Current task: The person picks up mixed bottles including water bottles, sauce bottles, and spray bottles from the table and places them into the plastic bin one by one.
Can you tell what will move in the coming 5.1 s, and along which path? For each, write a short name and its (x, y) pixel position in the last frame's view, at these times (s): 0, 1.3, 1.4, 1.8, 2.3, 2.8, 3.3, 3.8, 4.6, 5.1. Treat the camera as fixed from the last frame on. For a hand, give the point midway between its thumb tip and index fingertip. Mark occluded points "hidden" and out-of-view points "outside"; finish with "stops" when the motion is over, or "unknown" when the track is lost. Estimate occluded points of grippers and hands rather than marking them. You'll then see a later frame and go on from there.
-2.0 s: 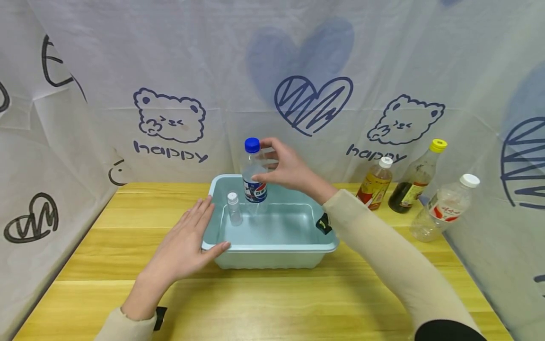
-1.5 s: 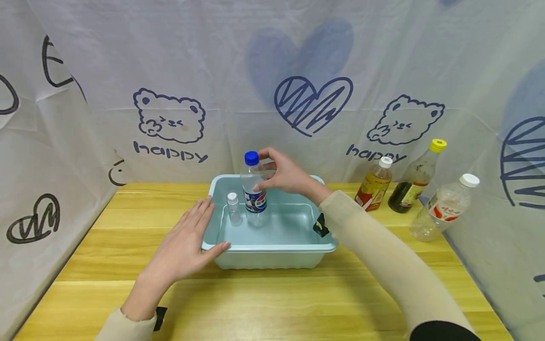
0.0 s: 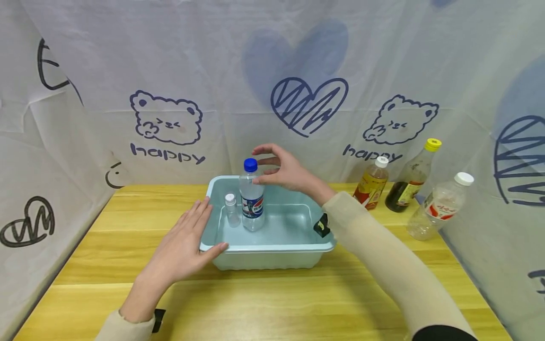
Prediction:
right hand: (253, 165) (335, 153) (343, 156) (370, 166) (382, 172) (376, 171) (372, 170) (372, 171) (375, 170) (373, 166)

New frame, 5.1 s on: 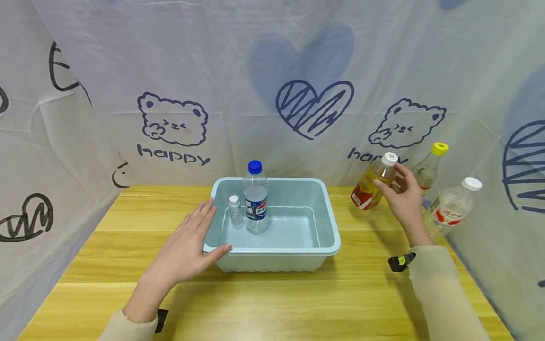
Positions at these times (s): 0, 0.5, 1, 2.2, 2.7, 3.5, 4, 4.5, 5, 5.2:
amber bottle with red and yellow label: (373, 183) (366, 177) (362, 168) (323, 164) (307, 176) (289, 198) (285, 208) stops
right hand: (378, 170) (370, 165) (366, 157) (330, 154) (312, 165) (291, 187) (285, 198) (283, 200) (284, 197) (284, 195)

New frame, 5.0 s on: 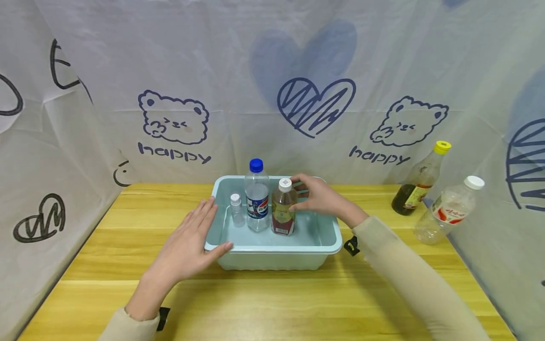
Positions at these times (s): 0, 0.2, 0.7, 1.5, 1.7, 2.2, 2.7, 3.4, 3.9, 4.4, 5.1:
right hand: (285, 195) (285, 194) (285, 191) (298, 181) (307, 180) (329, 183) (365, 187) (425, 195) (457, 201) (458, 199) (450, 197)

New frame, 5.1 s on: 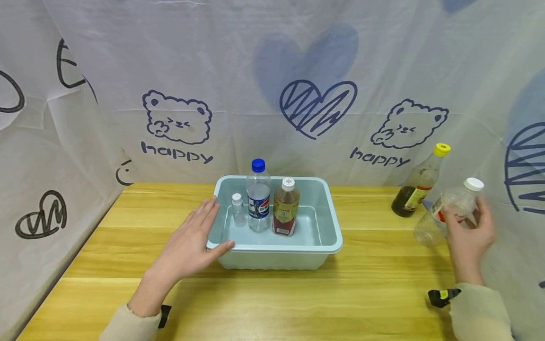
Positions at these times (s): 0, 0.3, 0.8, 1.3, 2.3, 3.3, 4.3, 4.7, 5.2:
large clear bottle with red and white label: (448, 211) (448, 211) (446, 211) (440, 206) (415, 189) (390, 170) (353, 169) (333, 177) (308, 192)
right hand: (450, 199) (449, 200) (448, 199) (442, 196) (418, 183) (393, 164) (358, 164) (339, 172) (317, 183)

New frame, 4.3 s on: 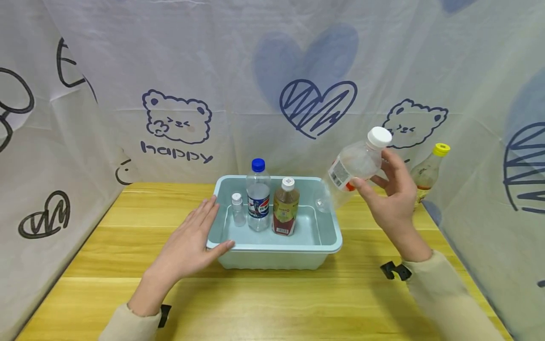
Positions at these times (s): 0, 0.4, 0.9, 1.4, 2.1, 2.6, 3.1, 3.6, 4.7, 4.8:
large clear bottle with red and white label: (353, 170) (333, 178) (308, 193) (288, 199) (263, 202) (248, 207) (240, 211) (236, 216) (240, 218) (240, 218)
right hand: (358, 164) (339, 172) (317, 183) (292, 192) (267, 196) (251, 202) (242, 205) (239, 209) stops

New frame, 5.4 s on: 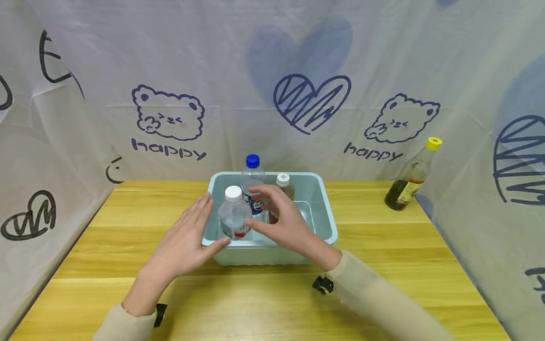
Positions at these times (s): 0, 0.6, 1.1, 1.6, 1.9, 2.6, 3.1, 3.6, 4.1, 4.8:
right hand: (246, 204) (268, 201) (295, 191) (336, 180) (360, 176) (396, 173) (411, 167) (420, 164) (414, 164) (409, 163)

